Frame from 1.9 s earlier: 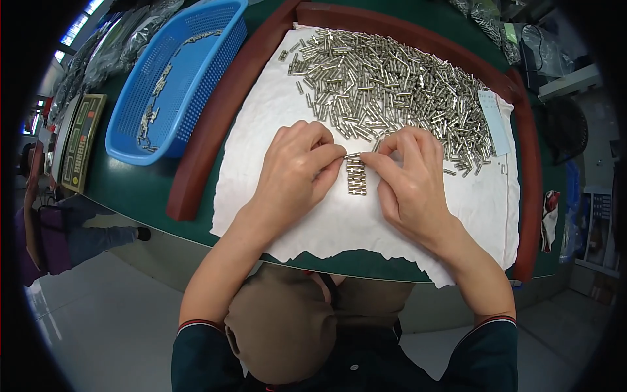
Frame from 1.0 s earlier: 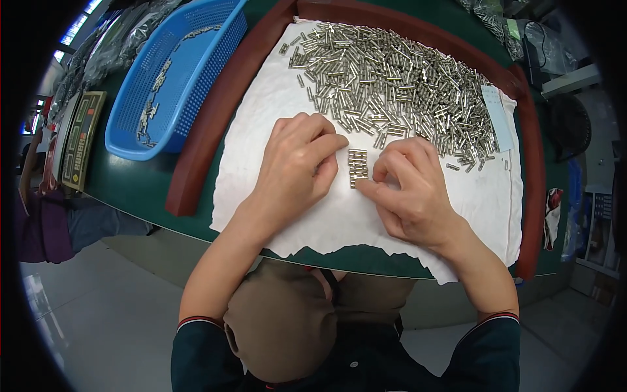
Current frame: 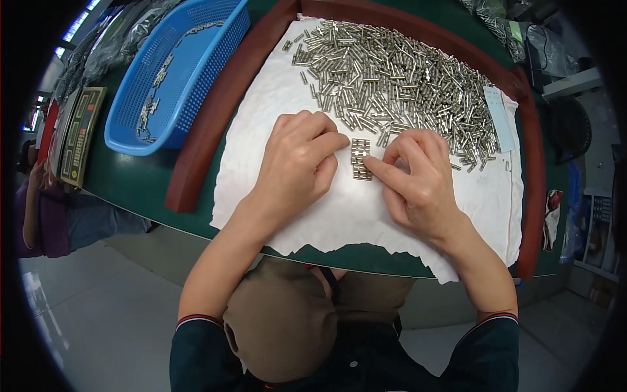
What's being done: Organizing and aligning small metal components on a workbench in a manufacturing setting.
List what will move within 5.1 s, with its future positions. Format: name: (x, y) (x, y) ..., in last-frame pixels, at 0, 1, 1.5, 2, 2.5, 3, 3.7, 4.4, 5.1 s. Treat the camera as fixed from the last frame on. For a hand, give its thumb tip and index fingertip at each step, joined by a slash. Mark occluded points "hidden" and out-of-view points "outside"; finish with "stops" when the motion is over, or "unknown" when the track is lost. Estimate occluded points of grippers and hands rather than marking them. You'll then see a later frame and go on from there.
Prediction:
left hand: (322, 155)/(337, 148) (319, 153)/(338, 146) (312, 140)/(323, 129) (260, 271)/(254, 212) (261, 201)/(272, 174) (343, 172)/(350, 136) (343, 177)/(345, 136) (338, 249)/(345, 152) (339, 183)/(345, 138)
right hand: (391, 180)/(368, 162) (387, 196)/(375, 181) (428, 140)/(413, 123) (440, 134)/(428, 120) (431, 133)/(422, 125) (427, 135)/(420, 128) (424, 133)/(418, 130) stops

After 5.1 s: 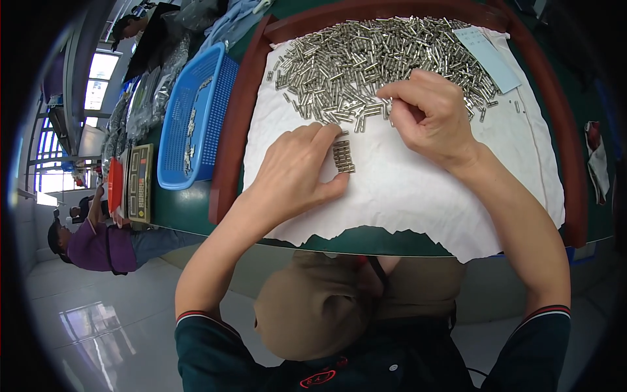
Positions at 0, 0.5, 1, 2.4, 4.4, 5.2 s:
bunch of small metal pins: (343, 155) hidden hidden (307, 150) hidden hidden
left hand: (337, 174)/(332, 134) (331, 162)/(329, 155) (332, 144)/(330, 137) (265, 122)/(319, 109) (317, 110)/(301, 111) (345, 174)/(347, 164)

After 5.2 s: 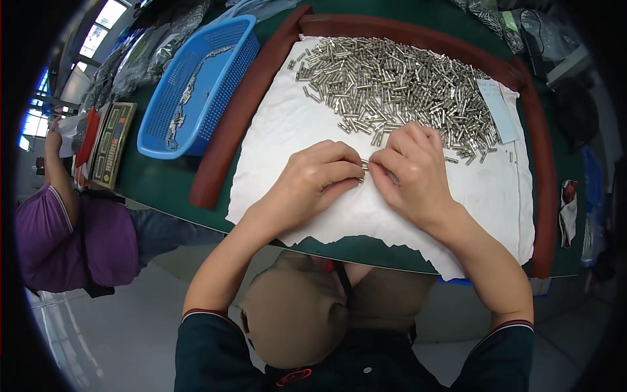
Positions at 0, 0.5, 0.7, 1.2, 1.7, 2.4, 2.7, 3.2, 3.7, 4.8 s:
left hand: (349, 184)/(354, 174) (350, 183)/(350, 158) (347, 179)/(345, 157) (339, 158)/(345, 148) (339, 170)/(348, 155) (337, 173)/(336, 162) (338, 169)/(337, 163) (352, 251)/(357, 168) (354, 235)/(359, 154) (352, 239)/(352, 188)
right hand: (372, 167)/(374, 165) (380, 177)/(385, 179) (383, 175)/(386, 174) (378, 177)/(387, 177) (390, 171)/(395, 171) (387, 162)/(386, 161) (386, 158)/(386, 158) (399, 142)/(399, 143) stops

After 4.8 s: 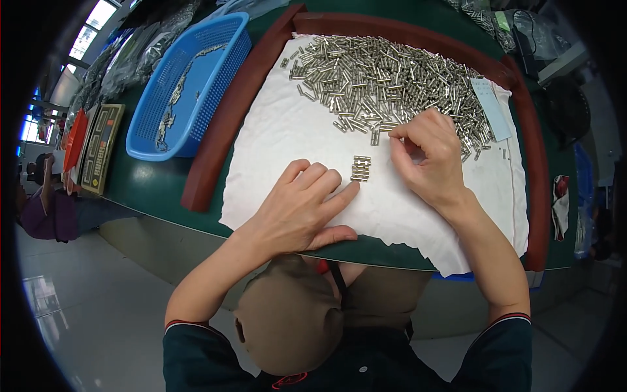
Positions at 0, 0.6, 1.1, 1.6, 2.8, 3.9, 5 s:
bunch of small metal pins: (361, 169) (363, 156) (355, 178) (359, 172) (356, 145) (368, 151) (372, 140)
left hand: (349, 239)/(348, 188) (345, 173)/(360, 148) (332, 204)/(343, 191) (344, 192)/(347, 184) (344, 155)/(351, 133) (349, 148)/(352, 142) (370, 137)/(377, 136)
right hand: (397, 141)/(394, 140) (400, 137)/(397, 136) (399, 136)/(396, 136) (398, 135)/(396, 135) (398, 136)/(396, 136) (391, 142)/(391, 140) (381, 145)/(386, 139)

